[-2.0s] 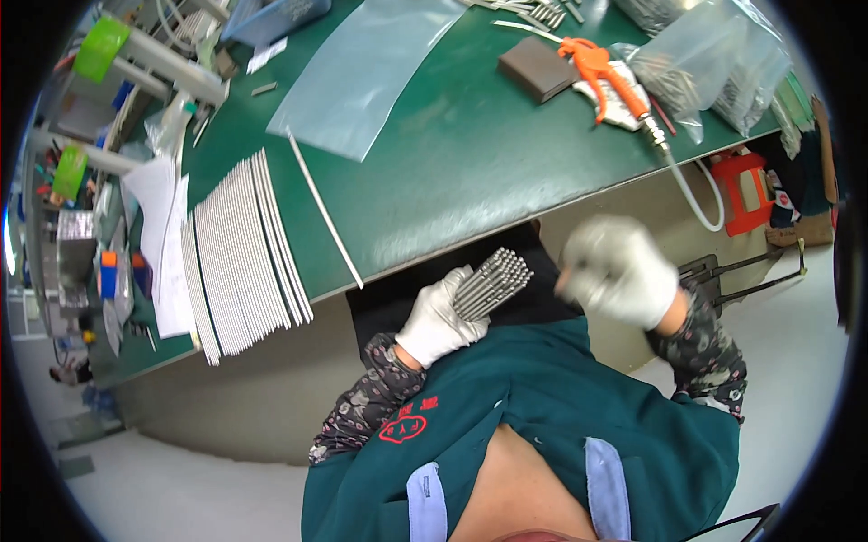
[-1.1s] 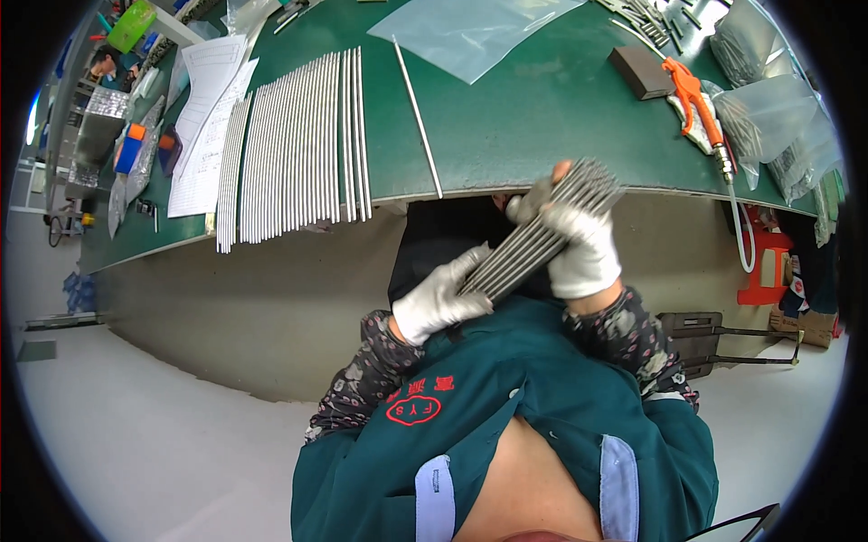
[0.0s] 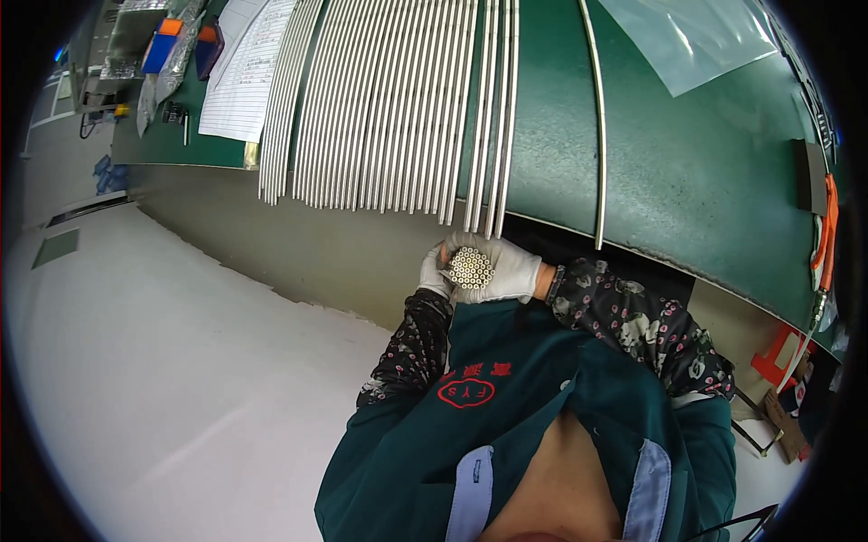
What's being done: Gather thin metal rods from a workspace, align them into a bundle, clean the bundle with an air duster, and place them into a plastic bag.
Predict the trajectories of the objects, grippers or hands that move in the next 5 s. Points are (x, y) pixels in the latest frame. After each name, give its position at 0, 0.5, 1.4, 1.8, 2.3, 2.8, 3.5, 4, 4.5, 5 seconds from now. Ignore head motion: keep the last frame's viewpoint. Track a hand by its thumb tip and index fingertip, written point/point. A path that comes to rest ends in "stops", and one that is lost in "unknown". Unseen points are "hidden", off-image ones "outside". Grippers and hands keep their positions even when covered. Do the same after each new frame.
bundle of thin metal rods: (467, 268) (460, 269) (460, 260) (461, 263) (463, 261) (462, 261) (464, 261) (465, 277) (468, 289) (473, 268)
left hand: (441, 245)/(454, 241) (428, 256)/(445, 249) (438, 269)/(453, 262) (436, 263)/(452, 254) (437, 270)/(453, 263) (435, 272)/(451, 267) (432, 266)/(447, 260) (431, 254)/(439, 254) (437, 257)/(440, 257) (437, 257)/(451, 254)
right hand: (457, 297)/(445, 262) (460, 306)/(443, 267) (455, 298)/(439, 259) (458, 297)/(439, 252) (458, 297)/(442, 259) (458, 296)/(440, 256) (462, 297)/(445, 260) (469, 313)/(449, 273) (469, 319)/(446, 281) (467, 308)/(451, 262)

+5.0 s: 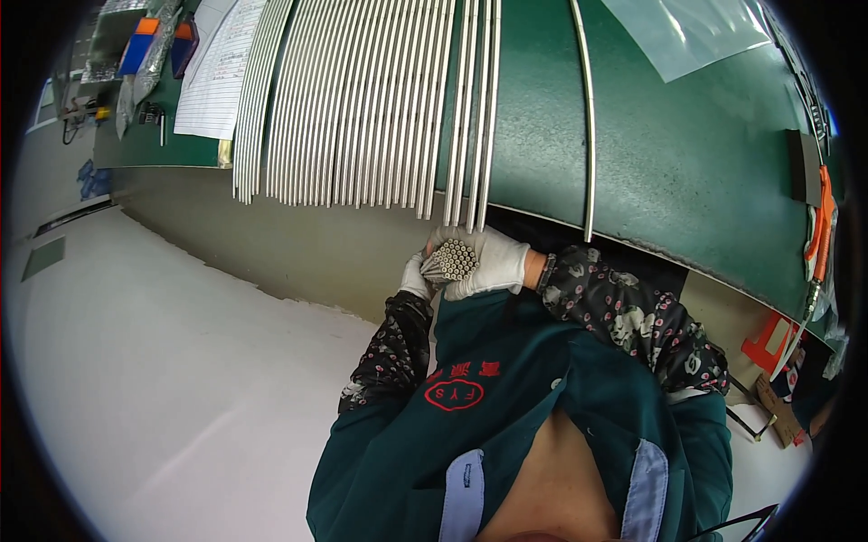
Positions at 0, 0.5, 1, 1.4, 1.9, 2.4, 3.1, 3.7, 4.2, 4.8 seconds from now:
bundle of thin metal rods: (449, 262) (378, 268) (307, 155) (604, 72) outside outside outside outside outside outside
dark brown sanding block: (804, 167) (804, 167) (804, 167) (804, 167) (804, 167) (804, 167) (804, 167) (804, 167) (713, 72) hidden
left hand: (413, 252)/(427, 247) (308, 243)/(312, 247) unknown
right hand: (443, 305)/(424, 259) (421, 291)/(379, 252) (483, 237)/(437, 150) (523, 133)/(527, 19) (511, 83)/outside (493, 86)/outside (489, 71)/outside (541, 69)/outside (669, 90)/(721, 69) unknown

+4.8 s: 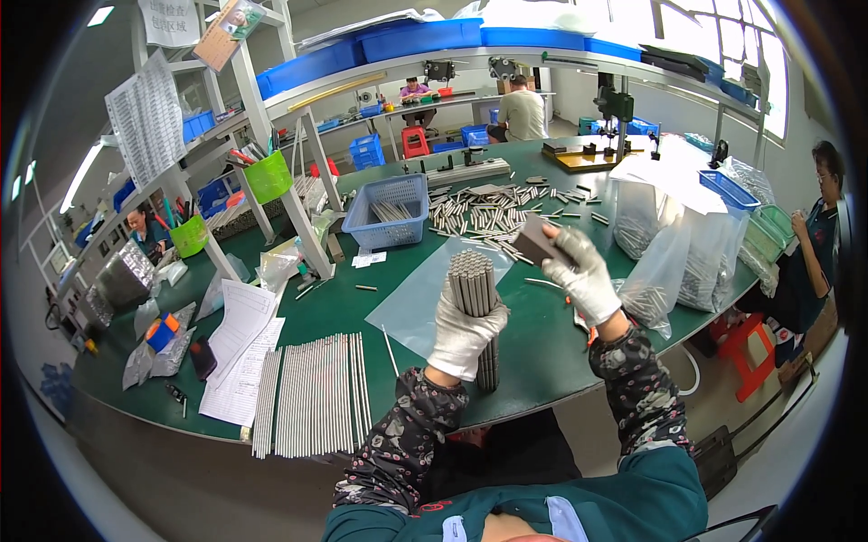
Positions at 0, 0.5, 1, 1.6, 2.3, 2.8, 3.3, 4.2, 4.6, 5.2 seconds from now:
bundle of thin metal rods: (479, 314) (478, 310) (483, 309) (479, 315) (481, 337) (483, 341) (481, 337) (478, 325) (478, 316) (473, 321)
dark brown sanding block: (540, 241) (471, 222) (482, 213) (545, 307) stops
left hand: (499, 306)/(488, 289) (479, 290)/(478, 269) (507, 303)/(487, 277) (504, 306)/(490, 290) (509, 342)/(479, 297) (514, 346)/(479, 293) (510, 342)/(480, 296) (502, 314)/(484, 282) (504, 315)/(490, 290) (492, 283)/(479, 277)
right hand: (540, 274)/(543, 236) (484, 258)/(471, 220) (490, 251)/(479, 217) (531, 319)/(538, 293) (452, 350)/(456, 303) (452, 355)/(457, 307) (453, 350)/(457, 304) (429, 291)/(420, 238) (448, 258)/(453, 262) (475, 395)/(473, 376)

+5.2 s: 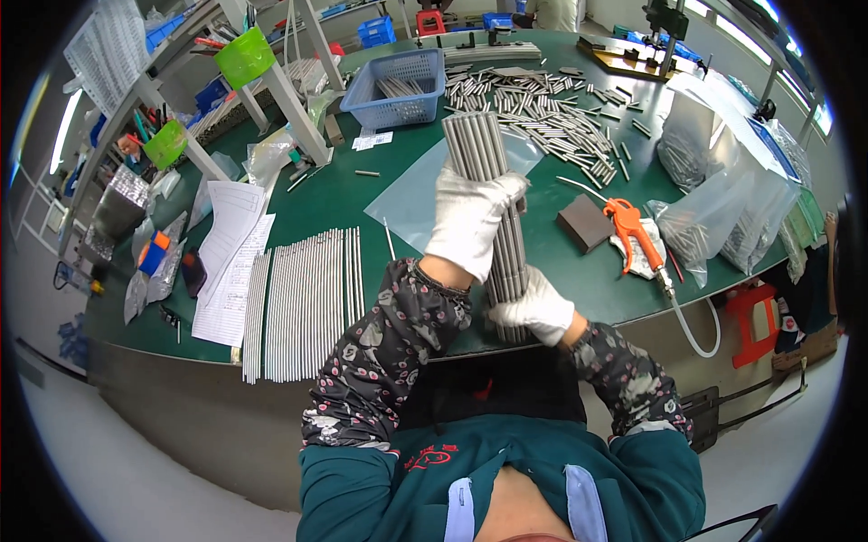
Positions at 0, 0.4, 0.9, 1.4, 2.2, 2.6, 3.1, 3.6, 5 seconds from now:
bundle of thin metal rods: (494, 224) (538, 318) (547, 326) (546, 325) (524, 340) (504, 350) (532, 338) (541, 314) (479, 265)
single thin metal rod: (392, 252) (403, 300) hidden hidden hidden hidden hidden hidden hidden
clear plastic bag: (434, 196) (434, 196) (453, 188) (479, 192) (453, 221) (491, 215) (468, 228) (505, 275) (482, 274)
left hand: (523, 179)/(507, 169) (452, 304)/(446, 273) (385, 235)/(388, 226) (422, 246)/(425, 239) (469, 234)/(456, 238) (500, 249)/(483, 249) (442, 306)/(439, 299) (491, 385)/(492, 377) (482, 390)/(480, 383)
right hand: (488, 313)/(488, 289) (553, 394)/(524, 377) (559, 392)/(533, 377) (563, 407)/(532, 387) (536, 431)/(522, 417) (521, 437)/(514, 426) (546, 419)/(523, 400) (553, 375)/(522, 363) (488, 327)/(494, 278)

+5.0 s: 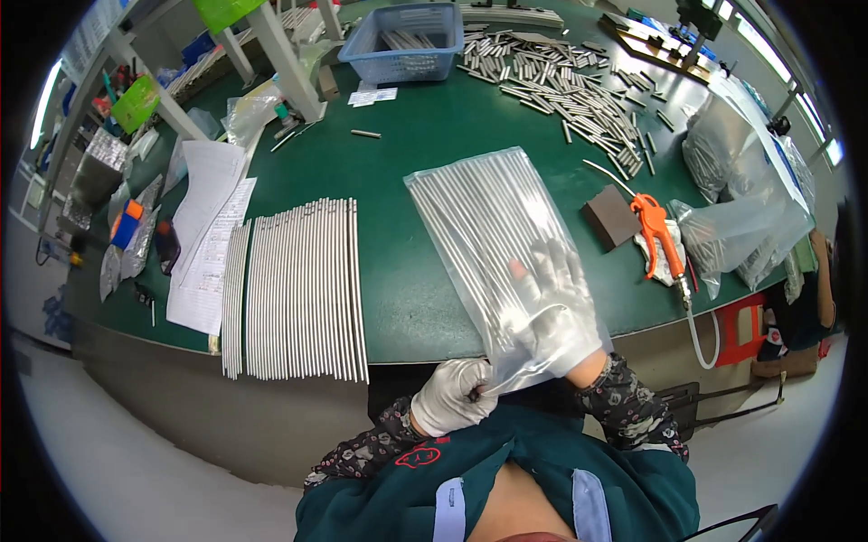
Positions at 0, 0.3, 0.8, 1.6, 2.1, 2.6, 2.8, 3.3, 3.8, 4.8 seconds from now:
second bundle of thin metal rods: (294, 291) (294, 291) (317, 293) (371, 286) (403, 289) (410, 329) (408, 328) (400, 319) (429, 328) (385, 177)
left hand: (494, 391)/(495, 387) (466, 431)/(463, 408) (259, 301)/(231, 296) (335, 306)/(296, 291) (370, 243)/(345, 198) (379, 275)/(369, 229) (369, 294)/(357, 240) (375, 357)/(422, 347) (467, 357)/(508, 354) (418, 175)/(397, 121)
right hand: (508, 326)/(519, 271) (562, 366)/(555, 324) (470, 369)/(474, 364) (378, 288)/(376, 236) (377, 233)/(377, 188) (385, 270)/(383, 228) (402, 282)/(405, 242) (442, 389)/(432, 383) (465, 388)/(454, 409) (329, 165)/(332, 114)

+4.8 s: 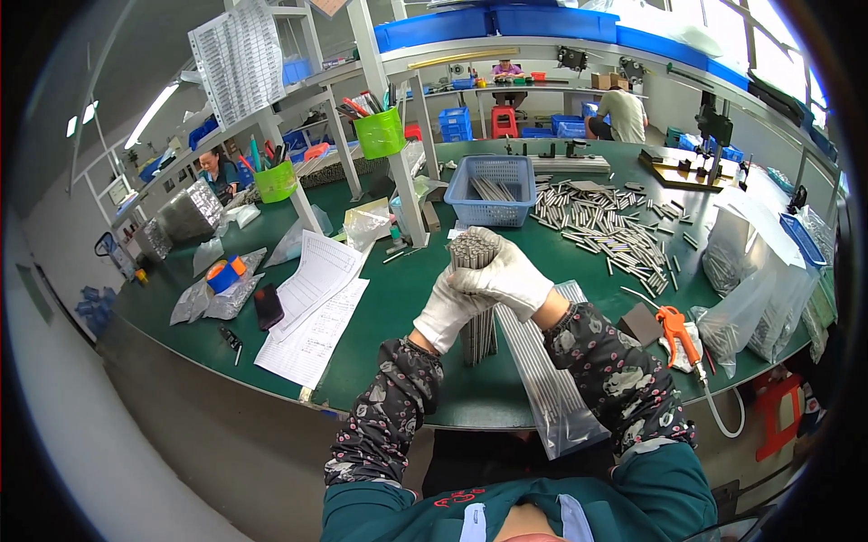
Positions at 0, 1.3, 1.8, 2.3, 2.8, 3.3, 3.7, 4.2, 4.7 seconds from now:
dark brown sanding block: (640, 325) (640, 325) (640, 325) (640, 325) (640, 325) (637, 324) (624, 327) (477, 250) (461, 217)
left hand: (501, 295)/(488, 256) (502, 324)/(482, 281) (500, 320)/(473, 282) (487, 280)/(467, 236) (491, 273)/(467, 240) (489, 272)/(466, 241) (490, 270)/(463, 239) (480, 253)/(462, 233) (485, 258)/(467, 229)
right hand: (452, 279)/(452, 246) (443, 285)/(456, 249) (439, 290)/(456, 247) (446, 289)/(451, 239) (569, 302)/(583, 261) (639, 347)/(647, 318) (615, 347)/(621, 314) (484, 267)/(470, 232) (474, 228)/(463, 202)

